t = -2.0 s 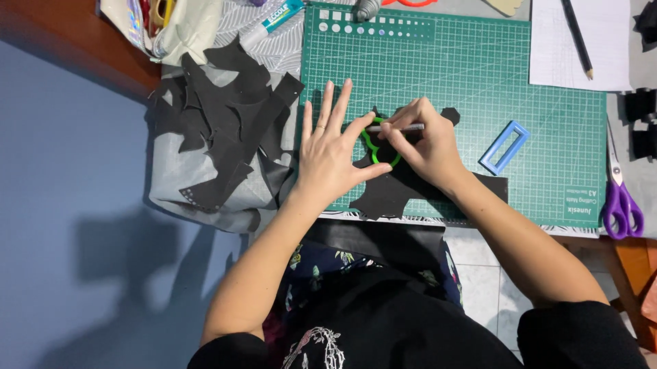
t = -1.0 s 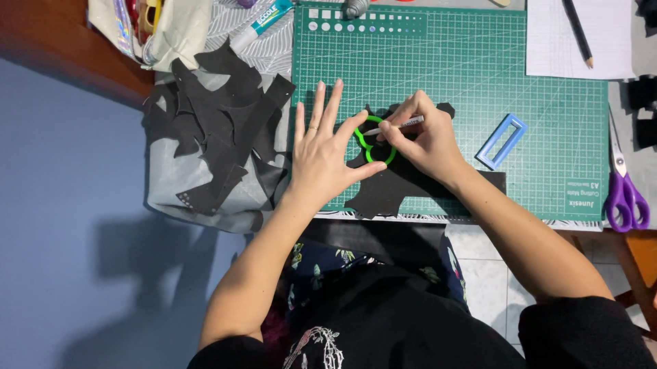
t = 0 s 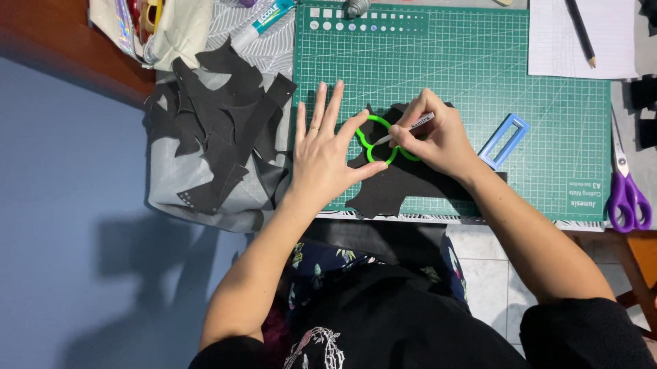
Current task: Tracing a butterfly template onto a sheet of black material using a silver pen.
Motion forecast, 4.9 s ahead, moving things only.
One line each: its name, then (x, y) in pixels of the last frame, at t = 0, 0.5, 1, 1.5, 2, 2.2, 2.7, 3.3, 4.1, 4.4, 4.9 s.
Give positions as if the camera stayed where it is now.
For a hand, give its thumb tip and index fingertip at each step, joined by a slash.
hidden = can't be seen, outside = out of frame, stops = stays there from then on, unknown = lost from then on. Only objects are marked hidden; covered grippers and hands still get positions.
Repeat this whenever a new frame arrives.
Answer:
silver pen: (404, 129) (396, 126) (403, 131) (406, 132) (404, 132) (401, 139) (402, 143) (396, 136) (386, 120) (384, 119) (380, 135)
right hand: (394, 132)/(413, 127) (385, 130)/(402, 125) (391, 133)/(411, 129) (395, 134)/(413, 128) (395, 135)/(413, 128) (391, 142)/(408, 137) (389, 149)/(406, 141) (385, 140)/(401, 134) (385, 138)/(382, 119) (383, 132)/(384, 115) (373, 151)/(383, 132)

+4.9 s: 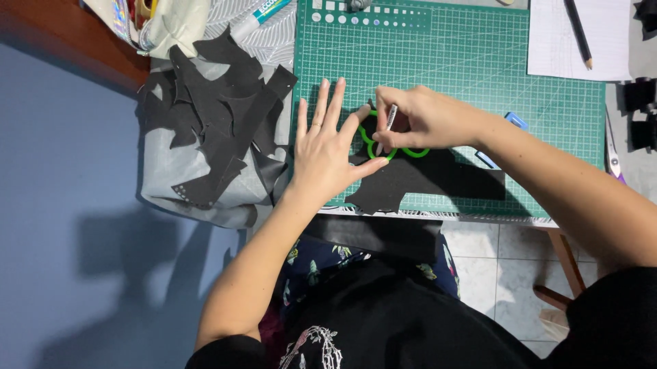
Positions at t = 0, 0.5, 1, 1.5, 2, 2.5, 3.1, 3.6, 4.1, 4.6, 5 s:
silver pen: (387, 128) (399, 105) (427, 107) (426, 119) (427, 118) (432, 125) (425, 131) (424, 130) (465, 109) (463, 105) (460, 103)
left hand: (385, 160)/(366, 109) (386, 159)/(366, 112) (383, 159)/(367, 108) (385, 159)/(369, 107) (384, 158)/(368, 107) (385, 159)/(368, 107) (384, 158)/(368, 106) (386, 159)/(368, 106) (386, 159)/(368, 106) (390, 157)/(376, 103) (411, 154)/(417, 103)
right hand: (380, 145)/(390, 126) (396, 121)/(396, 99) (418, 112)/(429, 101) (413, 120)/(432, 113) (414, 121)/(433, 113) (417, 123)/(440, 119) (409, 131)/(427, 129) (409, 126)/(426, 127) (423, 133)/(434, 102) (411, 157)/(426, 101) (410, 160)/(426, 101)

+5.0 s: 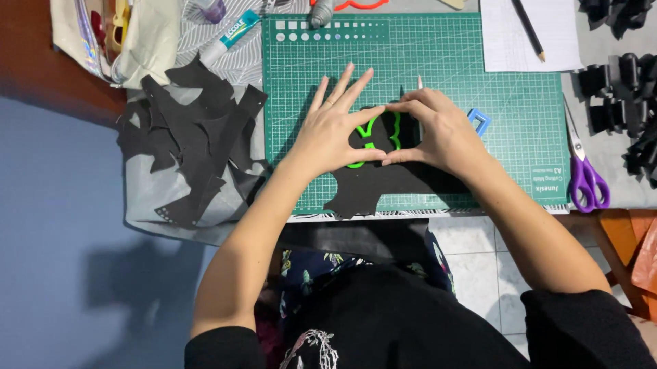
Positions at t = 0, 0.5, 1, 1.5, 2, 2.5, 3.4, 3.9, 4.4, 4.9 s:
silver pen: (421, 107) (432, 111) (413, 122) (404, 124) (410, 110) (399, 129) (397, 109) (397, 108) (396, 113) (410, 103)
right hand: (384, 165)/(390, 108) (429, 119)/(417, 99) (399, 127)/(415, 120) (389, 131)/(405, 123) (395, 114)/(413, 109) (383, 132)/(395, 127) (393, 110)/(403, 105) (396, 110)/(401, 105) (393, 119)/(400, 111) (395, 117)/(408, 108)

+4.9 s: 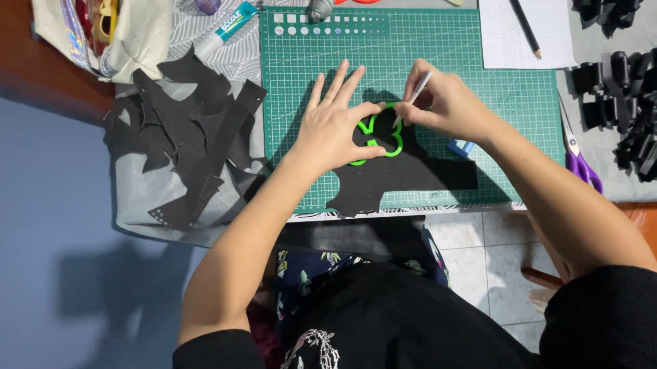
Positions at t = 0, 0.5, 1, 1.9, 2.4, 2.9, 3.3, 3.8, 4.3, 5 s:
silver pen: (414, 96) (408, 100) (397, 103) (400, 108) (406, 96) (413, 122) (418, 139) (409, 140) (404, 127) (403, 127)
right hand: (398, 111)/(411, 102) (395, 117)/(405, 105) (393, 118)/(398, 103) (395, 124)/(400, 105) (397, 112)/(405, 93) (401, 130)/(411, 120) (406, 143)/(412, 136) (405, 149)/(409, 139) (390, 136)/(403, 128) (388, 134)/(404, 127)

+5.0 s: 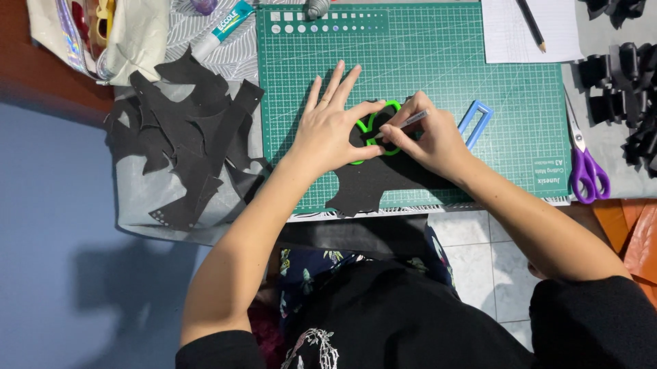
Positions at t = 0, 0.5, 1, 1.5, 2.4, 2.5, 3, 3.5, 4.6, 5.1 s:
green butterfly template: (370, 134) (371, 135) (370, 136) (371, 144) (311, 126) (310, 123) (373, 187) (380, 182) (368, 182) (359, 188)
silver pen: (401, 125) (399, 122) (397, 146) (517, 173) (523, 205) (524, 203) (499, 209) (452, 161) (424, 149) (416, 156)
left hand: (379, 151)/(382, 105) (379, 152)/(378, 111) (380, 154)/(382, 108) (376, 176)/(354, 111) (326, 147)/(301, 102) (323, 148)/(298, 99) (375, 216)/(367, 158) (363, 225)/(331, 161) (369, 222)/(329, 164) (369, 227)/(329, 165)
right hand: (386, 132)/(402, 124) (394, 139)/(402, 124) (400, 143)/(397, 134) (490, 157)/(518, 159) (504, 192)/(529, 194) (504, 193)/(530, 195) (484, 196)/(469, 193) (414, 204)/(416, 141) (393, 203)/(389, 139) (382, 209)/(380, 144)

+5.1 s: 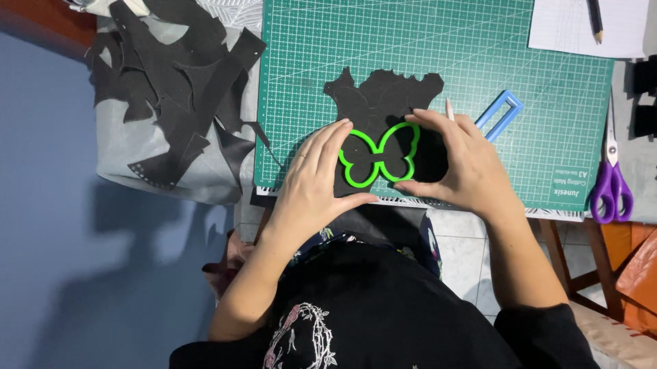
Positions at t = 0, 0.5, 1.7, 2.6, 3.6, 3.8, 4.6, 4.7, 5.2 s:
green butterfly template: (379, 157) (378, 161) (376, 160) (390, 187) (382, 160) (380, 162) (374, 165) stops
silver pen: (452, 131) (454, 135) (453, 135) (463, 169) (462, 146) (462, 148) (458, 145) stops
left hand: (380, 200)/(350, 124) (372, 192)/(344, 127) (367, 191)/(343, 130) (389, 224)/(359, 158) (373, 208)/(352, 135) (372, 207)/(351, 135) (364, 210)/(351, 141) stops
right hand: (397, 183)/(414, 110) (398, 185)/(419, 111) (404, 184)/(418, 111) (422, 179)/(419, 163) (415, 185)/(420, 147) (414, 186)/(420, 148) (414, 180)/(414, 148) (415, 181)/(414, 148) (424, 188)/(421, 143)

